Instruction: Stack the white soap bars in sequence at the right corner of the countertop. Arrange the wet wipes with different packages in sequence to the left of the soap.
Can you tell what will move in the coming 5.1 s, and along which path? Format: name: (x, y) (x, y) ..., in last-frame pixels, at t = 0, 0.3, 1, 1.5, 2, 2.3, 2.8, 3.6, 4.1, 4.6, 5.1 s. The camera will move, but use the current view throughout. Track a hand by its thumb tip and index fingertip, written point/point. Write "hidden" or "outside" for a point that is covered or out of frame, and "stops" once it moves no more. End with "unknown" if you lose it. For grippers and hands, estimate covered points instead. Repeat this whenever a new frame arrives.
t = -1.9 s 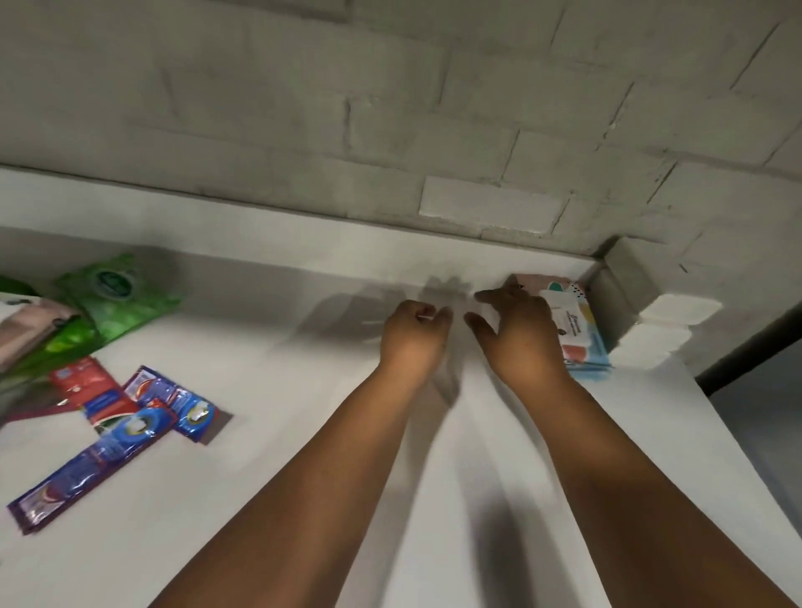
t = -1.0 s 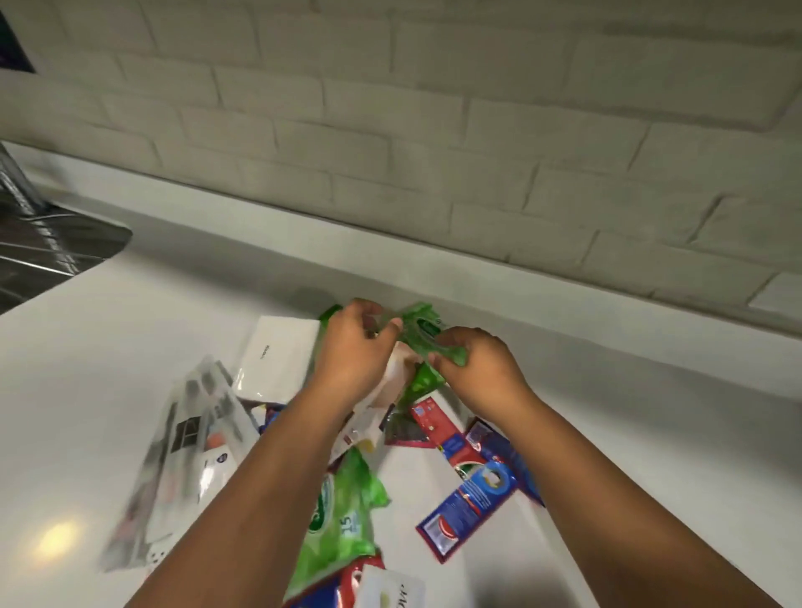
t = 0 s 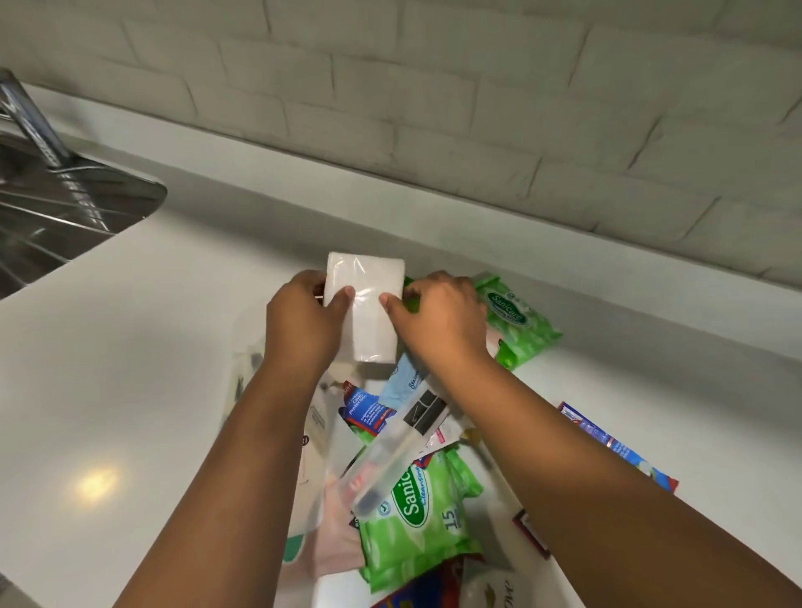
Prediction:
white wrapped soap-like pack: (365, 307) (444, 273) outside outside outside outside outside outside outside stops
left hand: (345, 283)/(332, 278) (428, 252)/(412, 243) outside outside outside outside outside outside outside outside (798, 325)/(767, 324)
right hand: (384, 291)/(406, 297) (470, 275)/(480, 251) outside outside outside outside outside outside outside outside (770, 353)/(755, 319)

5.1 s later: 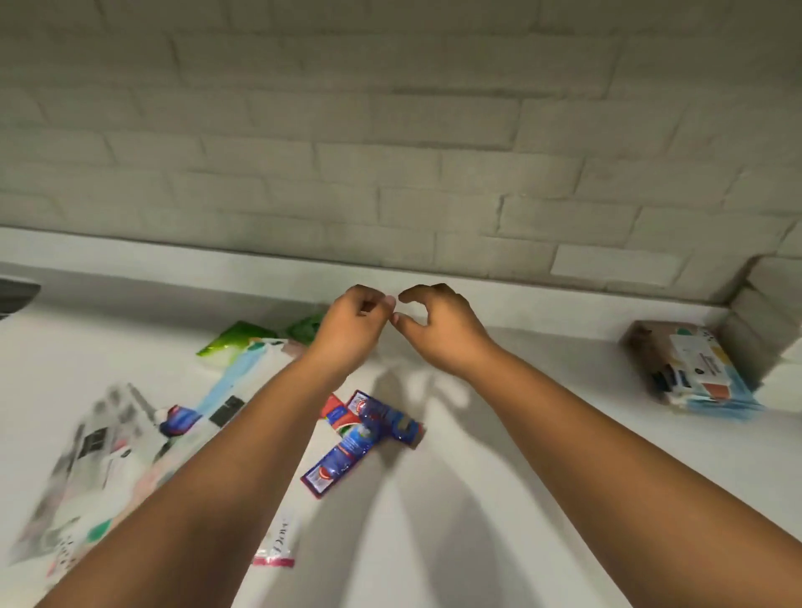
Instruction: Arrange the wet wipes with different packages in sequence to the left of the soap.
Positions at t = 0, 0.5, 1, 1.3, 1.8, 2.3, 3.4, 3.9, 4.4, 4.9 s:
green and white tissue pack: (234, 342) (234, 342) (233, 345) (235, 346) (237, 285) (348, 295) (603, 364) (598, 350) stops
left hand: (391, 293)/(388, 297) (228, 303)/(231, 303) (218, 336)/(203, 345) (221, 339)/(210, 350) (221, 284)/(203, 278) (332, 286)/(317, 291) (606, 377)/(600, 374) (593, 357)/(585, 361) (596, 359)/(588, 359) (504, 326)/(493, 338)
right hand: (391, 314)/(399, 298) (263, 319)/(277, 306) (243, 327)/(263, 325) (258, 335)/(262, 343) (262, 279)/(268, 257) (360, 302)/(371, 294) (621, 389)/(629, 378) (618, 387)/(610, 396) (614, 405)/(614, 401) (521, 361)/(533, 347)

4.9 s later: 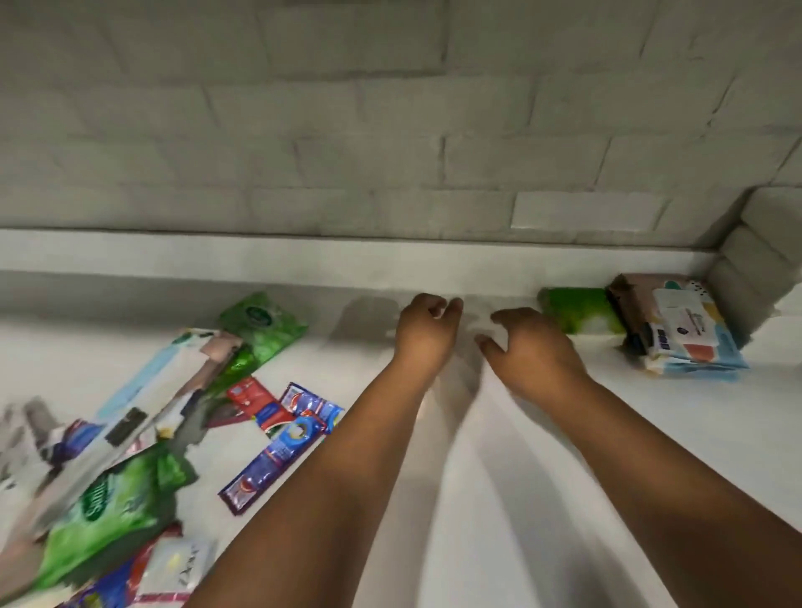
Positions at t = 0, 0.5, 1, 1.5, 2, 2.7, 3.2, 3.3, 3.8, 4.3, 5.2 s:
pastel patterned wet wipes pack: (163, 374) (163, 374) (172, 375) (169, 375) (135, 321) (240, 346) (470, 351) (517, 352) (682, 322) (681, 306) (677, 281)
left hand: (456, 298)/(447, 311) (206, 314)/(203, 311) (160, 349)/(154, 359) (155, 349)/(136, 360) (130, 294)/(119, 294) (199, 288)/(203, 287) (441, 345)/(448, 349) (489, 346)/(492, 350) (656, 319)/(650, 319) (653, 305)/(632, 292) (607, 280)/(597, 284)
right hand: (476, 338)/(494, 318) (264, 360)/(287, 338) (236, 360)/(248, 364) (240, 353)/(236, 364) (167, 315)/(175, 312) (287, 336)/(270, 330) (510, 370)/(504, 345) (558, 377)/(553, 349) (697, 349)/(705, 339) (705, 323)/(739, 336) (639, 302)/(647, 299)

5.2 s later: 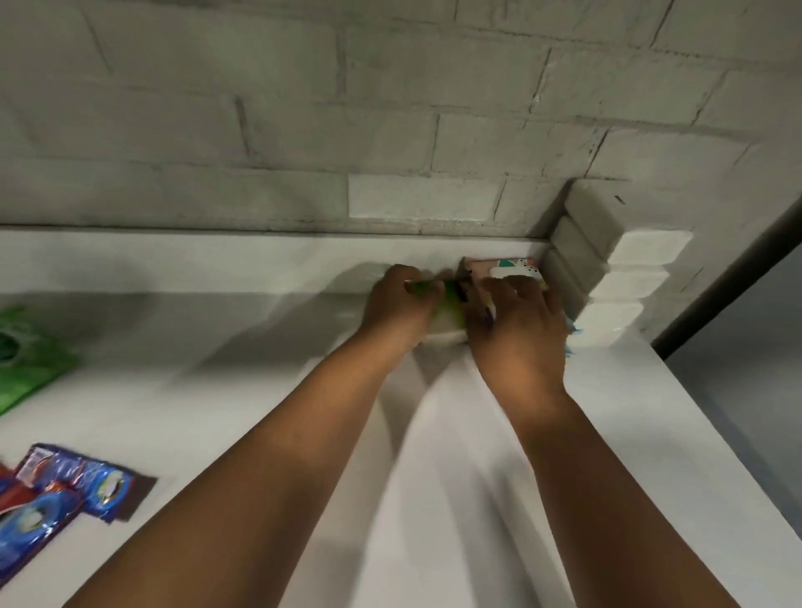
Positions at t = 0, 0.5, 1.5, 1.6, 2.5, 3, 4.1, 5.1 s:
pastel patterned wet wipes pack: (508, 276) (516, 294) stops
green and white tissue pack: outside outside outside outside (359, 313) (427, 295) (439, 296) (439, 296)
green Sanicare wipes pack: (28, 355) (28, 355) (28, 355) (28, 355) (28, 355) (28, 355) (28, 355) (8, 356)
left hand: (442, 277)/(435, 281) (151, 281)/(144, 277) outside outside (336, 339)/(334, 334) (413, 305)/(407, 301) (269, 294)/(266, 311) outside
right hand: (472, 300)/(484, 295) (202, 344)/(230, 310) outside outside (395, 340)/(394, 321) (498, 312)/(507, 303) (327, 342)/(347, 319) outside/(50, 343)

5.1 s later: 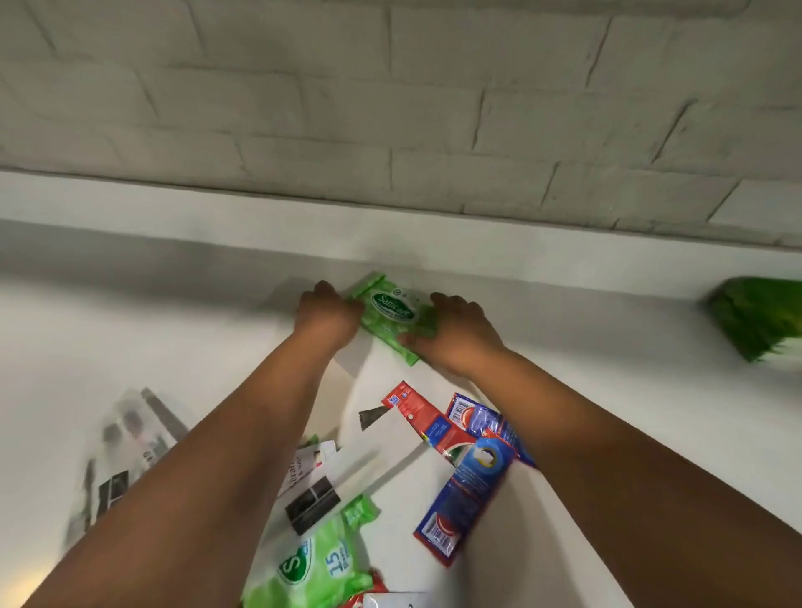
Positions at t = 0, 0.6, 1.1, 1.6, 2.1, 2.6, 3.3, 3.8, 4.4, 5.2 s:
green Sanicare wipes pack: (393, 313) (455, 308) (649, 364) (700, 384) (699, 354) (698, 327) stops
green Sanicare wipes pack: (311, 568) (311, 568) (311, 568) (311, 568) (311, 568) (311, 568) (311, 568) (311, 568) (306, 562) (382, 494)
toothbrush in translucent wrapper with black label: (313, 504) (313, 504) (313, 504) (313, 504) (313, 504) (313, 504) (313, 504) (313, 504) (320, 492) (315, 477)
left hand: (356, 298)/(330, 295) (413, 292)/(415, 287) (619, 352)/(616, 335) (703, 378)/(681, 353) (696, 383)/(689, 356) (692, 351)/(680, 328) (693, 353)/(661, 323) (518, 391)/(493, 367) (302, 518)/(305, 468) (305, 514)/(307, 472)
right hand: (398, 337)/(431, 308) (457, 336)/(486, 300) (648, 395)/(690, 376) (744, 406)/(747, 382) (738, 419)/(727, 383) (733, 376)/(717, 356) (696, 386)/(705, 356) (536, 430)/(530, 388) (315, 549)/(354, 537) (404, 498)/(415, 482)

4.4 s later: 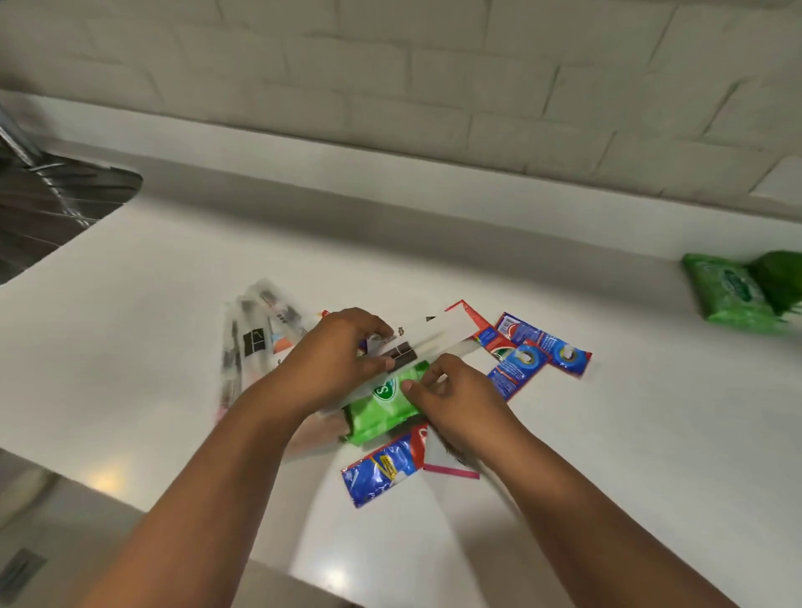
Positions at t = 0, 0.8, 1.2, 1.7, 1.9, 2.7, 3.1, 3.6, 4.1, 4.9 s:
green Sanicare wipes pack: (387, 400) (443, 367) (493, 352) (436, 331) (411, 318) (376, 309) (370, 307) (437, 319) (611, 400) (720, 410)
green Sanicare wipes pack: (392, 398) (392, 398) (392, 398) (392, 398) (392, 398) (392, 403) (431, 383) (537, 382) (715, 451) (779, 426)
toothbrush in translucent wrapper with black label: (401, 355) (400, 344) (402, 345) (398, 355) (397, 359) (390, 375) stops
left hand: (392, 362)/(393, 334) (392, 363)/(394, 337) (397, 354)/(396, 338) (439, 316)/(441, 324) (415, 312)/(413, 310) (376, 302)/(375, 299) (369, 299)/(371, 296) (438, 310)/(439, 306) (619, 395)/(608, 386) (709, 400)/(669, 387)
right hand: (402, 378)/(426, 382) (464, 361)/(471, 357) (523, 366)/(527, 361) (464, 348)/(468, 342) (457, 346)/(442, 345) (401, 380)/(424, 392) (441, 357)/(447, 361) (570, 362)/(561, 359) (776, 421)/(776, 427) outside

